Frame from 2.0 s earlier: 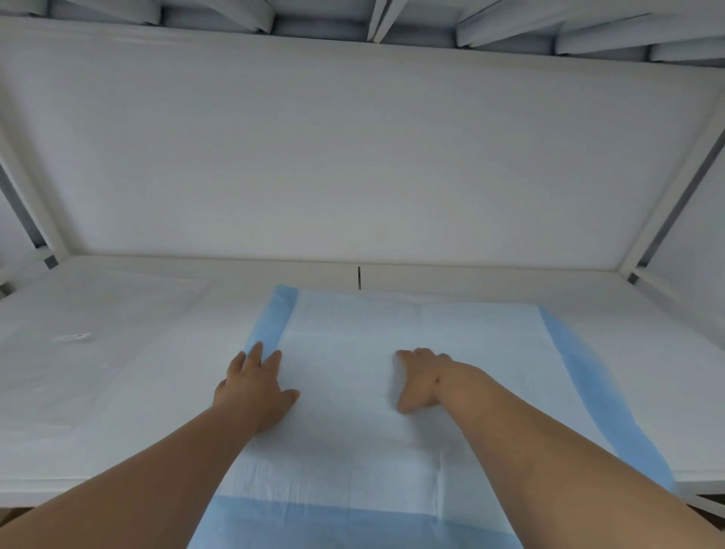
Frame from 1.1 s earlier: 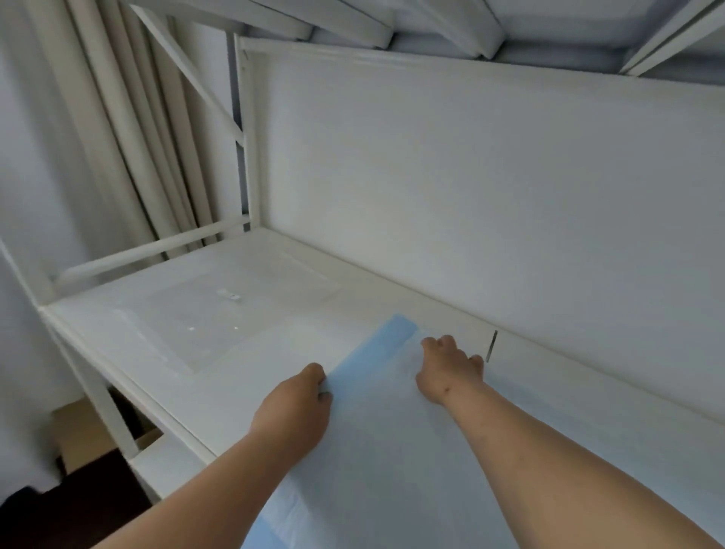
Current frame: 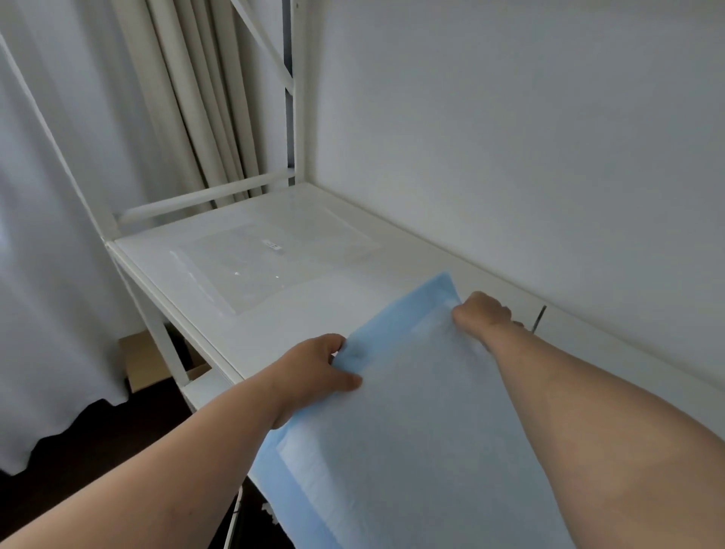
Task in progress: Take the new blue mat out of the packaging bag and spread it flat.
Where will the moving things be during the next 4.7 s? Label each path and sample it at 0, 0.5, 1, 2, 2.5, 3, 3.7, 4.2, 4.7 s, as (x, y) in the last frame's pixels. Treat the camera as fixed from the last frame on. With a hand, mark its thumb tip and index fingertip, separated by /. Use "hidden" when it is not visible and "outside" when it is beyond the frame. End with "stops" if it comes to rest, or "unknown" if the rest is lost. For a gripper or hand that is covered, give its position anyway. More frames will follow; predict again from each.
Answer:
light blue absorbent mat: (504, 464) (514, 467) (512, 457) (532, 468) (529, 464) (495, 447) (486, 448) (534, 486) (524, 495)
left hand: (362, 382)/(361, 357) (353, 370)/(352, 348) (383, 371)/(367, 367) (421, 408)/(386, 393) (382, 416)/(367, 438) (333, 401)/(324, 404) (313, 394)/(325, 384) (357, 397)/(398, 368) (450, 452)/(436, 390)
right hand: (458, 313)/(468, 310) (492, 304)/(488, 304) (521, 291)/(514, 288) (520, 293)/(509, 270) (496, 290)/(478, 286) (458, 298)/(457, 290) (427, 315)/(446, 313) (457, 342)/(475, 330) (574, 455)/(611, 442)

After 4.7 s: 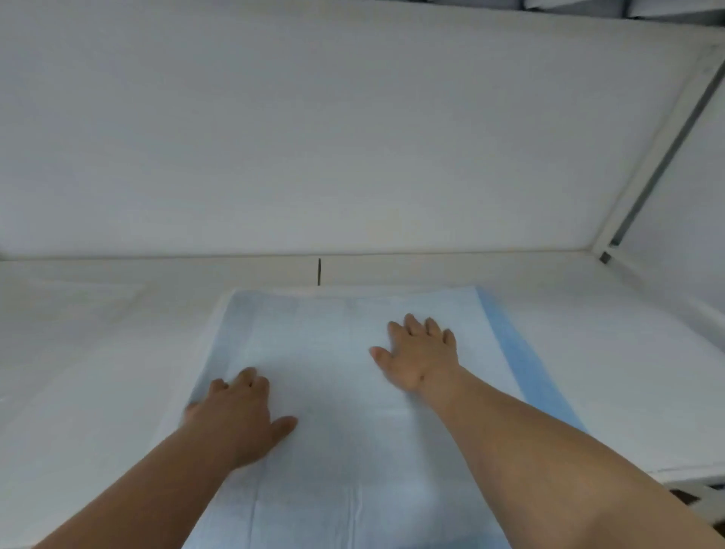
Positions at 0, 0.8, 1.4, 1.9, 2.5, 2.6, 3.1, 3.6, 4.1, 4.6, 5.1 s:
left hand: (296, 414)/(264, 377) (312, 396)/(344, 351) (383, 404)/(345, 359) (381, 397)/(381, 345) (490, 423)/(474, 400) (494, 430)/(474, 396) (479, 411)/(468, 385) (450, 324)/(441, 367) (431, 361)/(425, 373) (436, 358)/(428, 377) (445, 351)/(430, 379)
right hand: (375, 347)/(391, 323) (392, 332)/(406, 304) (422, 331)/(426, 314) (442, 355)/(443, 344) (493, 364)/(505, 362) (486, 367)/(505, 361) (493, 376)/(492, 381) (438, 365)/(442, 377) (467, 282)/(478, 287) (451, 250)/(453, 247) (458, 246)/(459, 250)

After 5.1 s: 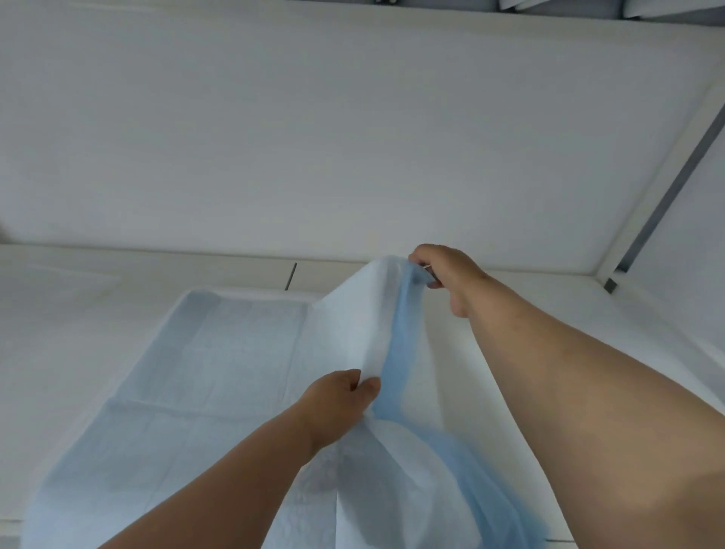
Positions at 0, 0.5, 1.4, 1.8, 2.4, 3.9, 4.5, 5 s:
light blue absorbent mat: (283, 410) (284, 410) (279, 417) (274, 414) (273, 414) (272, 443) (274, 430) (268, 404)
left hand: (376, 373)/(361, 401) (378, 376)/(363, 406) (335, 355)/(343, 349) (353, 367)/(354, 356) (369, 397)/(360, 367) (382, 439)/(369, 391) (380, 481)/(383, 401) (319, 413)/(299, 361)
right hand: (410, 262)/(412, 266) (422, 275)/(413, 278) (387, 344)/(375, 331) (417, 340)/(407, 342) (392, 358)/(405, 372) (432, 433)/(433, 453) (381, 406)/(392, 370) (379, 371)/(392, 353)

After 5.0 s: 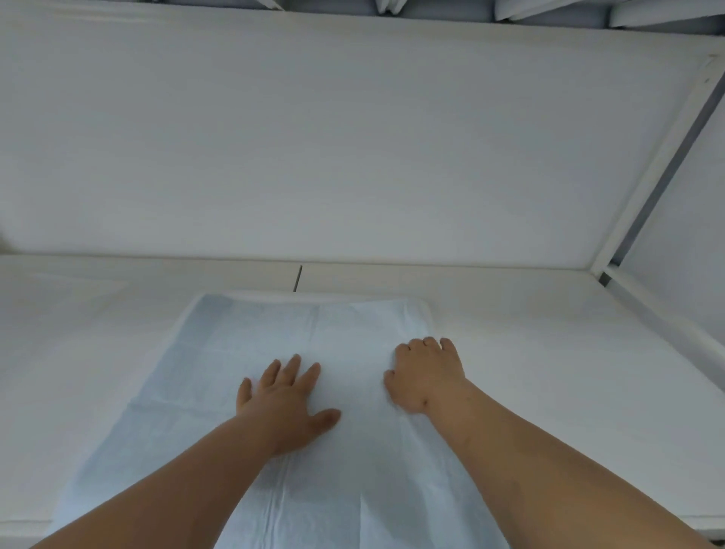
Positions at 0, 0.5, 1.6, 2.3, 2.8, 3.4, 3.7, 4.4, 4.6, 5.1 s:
left hand: (339, 407)/(315, 358) (315, 399)/(289, 351) (311, 404)/(293, 359) (319, 387)/(301, 345) (333, 377)/(324, 331) (402, 433)/(383, 386) (394, 417)/(378, 382) (381, 391)/(372, 372) (392, 401)/(377, 373) (434, 436)/(416, 397)
right hand: (394, 365)/(404, 348) (363, 345)/(399, 315) (319, 379)/(354, 343) (326, 360)/(357, 327) (404, 349)/(409, 330) (433, 412)/(464, 394) (443, 430)/(463, 420) (451, 417)/(449, 434) (457, 427)/(445, 435) (442, 424)/(446, 445)

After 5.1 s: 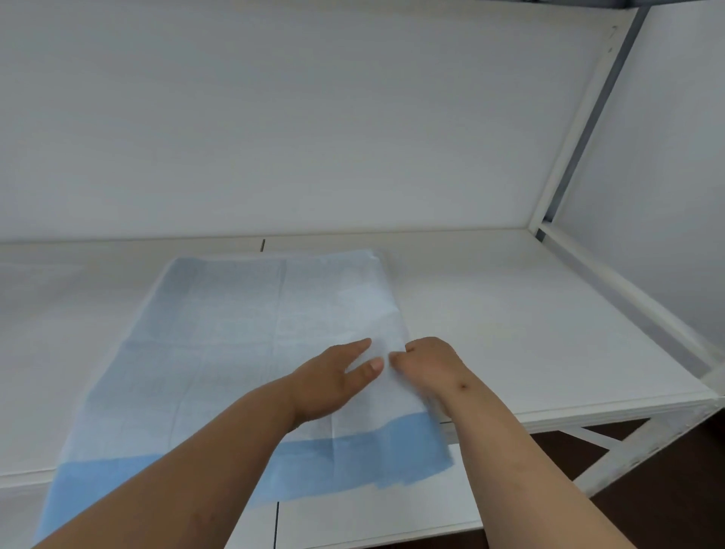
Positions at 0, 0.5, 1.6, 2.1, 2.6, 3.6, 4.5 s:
left hand: (382, 359)/(370, 336) (342, 330)/(342, 333) (348, 342)/(345, 334) (343, 345)/(342, 339) (360, 363)/(358, 348) (365, 375)/(361, 345) (342, 361)/(337, 334)
right hand: (392, 354)/(396, 371) (386, 347)/(402, 358) (404, 362)/(410, 359) (403, 352)/(414, 334) (404, 358)/(415, 330) (408, 345)/(393, 324) (384, 343)/(377, 336)

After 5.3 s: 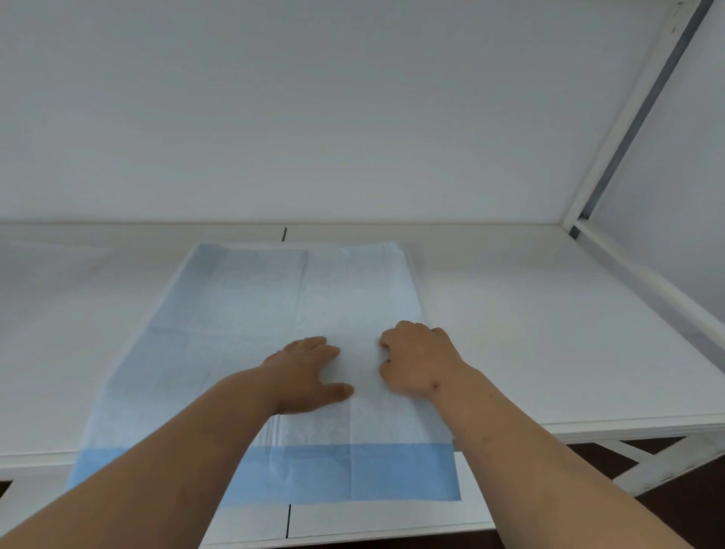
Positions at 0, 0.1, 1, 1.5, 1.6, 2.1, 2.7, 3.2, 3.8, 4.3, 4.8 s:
light blue absorbent mat: (285, 343) (285, 343) (286, 347) (283, 340) (283, 335) (288, 323) (285, 321) (290, 317) (291, 316) (292, 317) (290, 325)
left hand: (350, 385)/(335, 341) (353, 389)/(338, 344) (382, 411)/(372, 360) (371, 401)/(364, 345) (362, 387)/(362, 352) (333, 351)/(318, 342) (324, 330)/(308, 319) (286, 316)/(311, 313) (276, 340)/(307, 335) (318, 372)/(306, 309) (123, 349)/(95, 377)
right hand: (390, 359)/(385, 349) (397, 350)/(388, 337) (434, 402)/(433, 366) (431, 353)/(409, 319) (429, 339)/(410, 309) (430, 314)/(415, 279) (417, 316)/(406, 280) (443, 329)/(428, 321) (444, 359)/(427, 357) (347, 369)/(341, 342) (269, 365)/(254, 349)

